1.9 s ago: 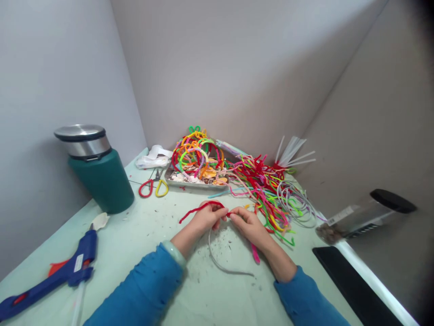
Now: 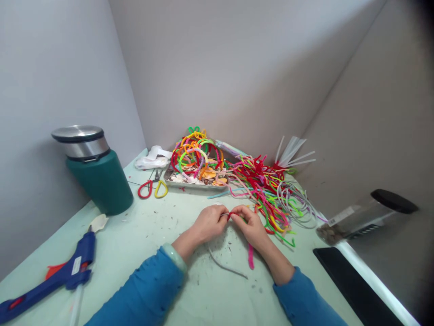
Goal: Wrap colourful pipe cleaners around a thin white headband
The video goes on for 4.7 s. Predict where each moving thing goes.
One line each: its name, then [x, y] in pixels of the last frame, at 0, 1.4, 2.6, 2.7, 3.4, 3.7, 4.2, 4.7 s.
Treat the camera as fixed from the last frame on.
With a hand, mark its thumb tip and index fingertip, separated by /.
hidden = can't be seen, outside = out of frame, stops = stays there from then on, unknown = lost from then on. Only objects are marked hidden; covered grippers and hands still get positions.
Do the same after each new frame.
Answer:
red pipe cleaner: [229, 216] [217, 229] [214, 200] [214, 200] [231, 212] [227, 221] [215, 234] [220, 234]
left hand: [227, 215]/[227, 220] [229, 214]/[227, 225] [227, 214]/[231, 210] [226, 214]/[233, 210] [228, 213]/[232, 214] [228, 213]/[231, 217] [231, 214]/[228, 223] [226, 222]/[229, 220]

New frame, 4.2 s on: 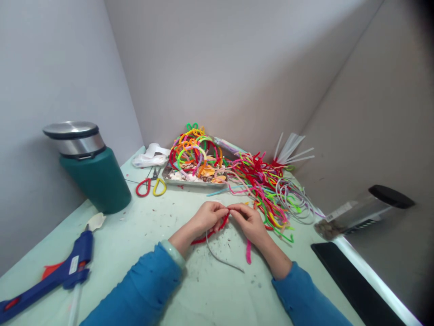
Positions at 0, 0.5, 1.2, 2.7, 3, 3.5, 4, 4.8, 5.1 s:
red pipe cleaner: [214, 231] [220, 231] [217, 204] [210, 198] [205, 202] [226, 212] [225, 221] [215, 199] [213, 200]
left hand: [229, 211]/[227, 220] [225, 219]/[228, 217] [229, 208]/[228, 213] [226, 210]/[231, 210] [226, 210]/[230, 211] [227, 211]/[227, 216] [224, 216]/[227, 217] [228, 210]/[226, 220] [227, 209]/[225, 220]

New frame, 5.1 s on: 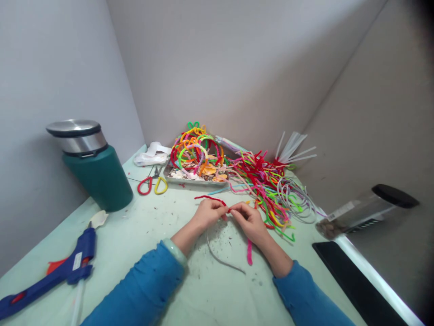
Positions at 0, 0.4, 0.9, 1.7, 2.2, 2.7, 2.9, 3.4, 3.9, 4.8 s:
red pipe cleaner: [214, 198] [218, 196] [219, 195] [229, 209] [226, 216] [226, 217] [225, 218] [224, 226] [217, 202] [222, 193]
left hand: [228, 208]/[227, 218] [226, 204]/[227, 207] [226, 209]/[233, 207] [229, 209]/[231, 212] [232, 208]/[227, 217] [233, 211]/[232, 218] [228, 214]/[230, 217] [226, 213]/[229, 210] [228, 210]/[229, 211] [227, 207]/[230, 205]

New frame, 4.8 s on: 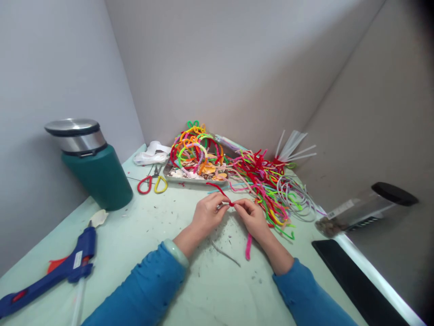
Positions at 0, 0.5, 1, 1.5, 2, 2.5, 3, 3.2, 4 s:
red pipe cleaner: [222, 192] [229, 205] [230, 205] [230, 205] [224, 218] [225, 218] [227, 220] [228, 219] [222, 195]
left hand: [227, 206]/[230, 203] [226, 206]/[232, 205] [225, 206]/[231, 206] [227, 205]/[229, 207] [228, 205]/[226, 214] [222, 211]/[229, 210] [223, 211]/[227, 211] [224, 211]/[227, 211] [228, 207]/[225, 216]

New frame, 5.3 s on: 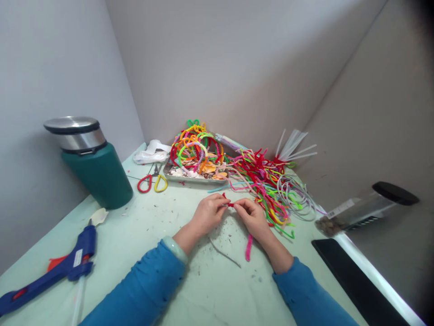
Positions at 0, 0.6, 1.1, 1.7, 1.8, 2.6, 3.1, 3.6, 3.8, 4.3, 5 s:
red pipe cleaner: [226, 198] [226, 199] [229, 203] [235, 204] [234, 204] [224, 218] [225, 221] [225, 220] [226, 220] [230, 213] [223, 199]
left hand: [226, 207]/[233, 203] [227, 206]/[230, 204] [229, 205]/[232, 204] [232, 205]/[233, 207] [232, 205]/[234, 208] [230, 204]/[226, 213] [232, 205]/[222, 214] [224, 213]/[228, 214] [224, 211]/[229, 212] [227, 209]/[229, 210] [228, 205]/[226, 217]

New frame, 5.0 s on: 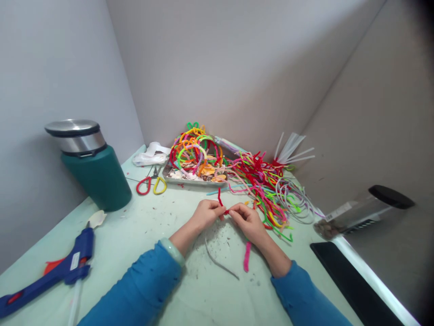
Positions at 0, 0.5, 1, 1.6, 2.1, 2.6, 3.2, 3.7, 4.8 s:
red pipe cleaner: [221, 202] [225, 198] [225, 204] [229, 208] [227, 210] [225, 217] [226, 218] [229, 217] [222, 202]
left hand: [226, 208]/[224, 219] [225, 207]/[227, 207] [224, 209]/[230, 206] [227, 208]/[228, 210] [228, 206]/[228, 212] [228, 208]/[229, 214] [223, 211]/[228, 207] [224, 211]/[228, 208] [226, 206]/[226, 216]

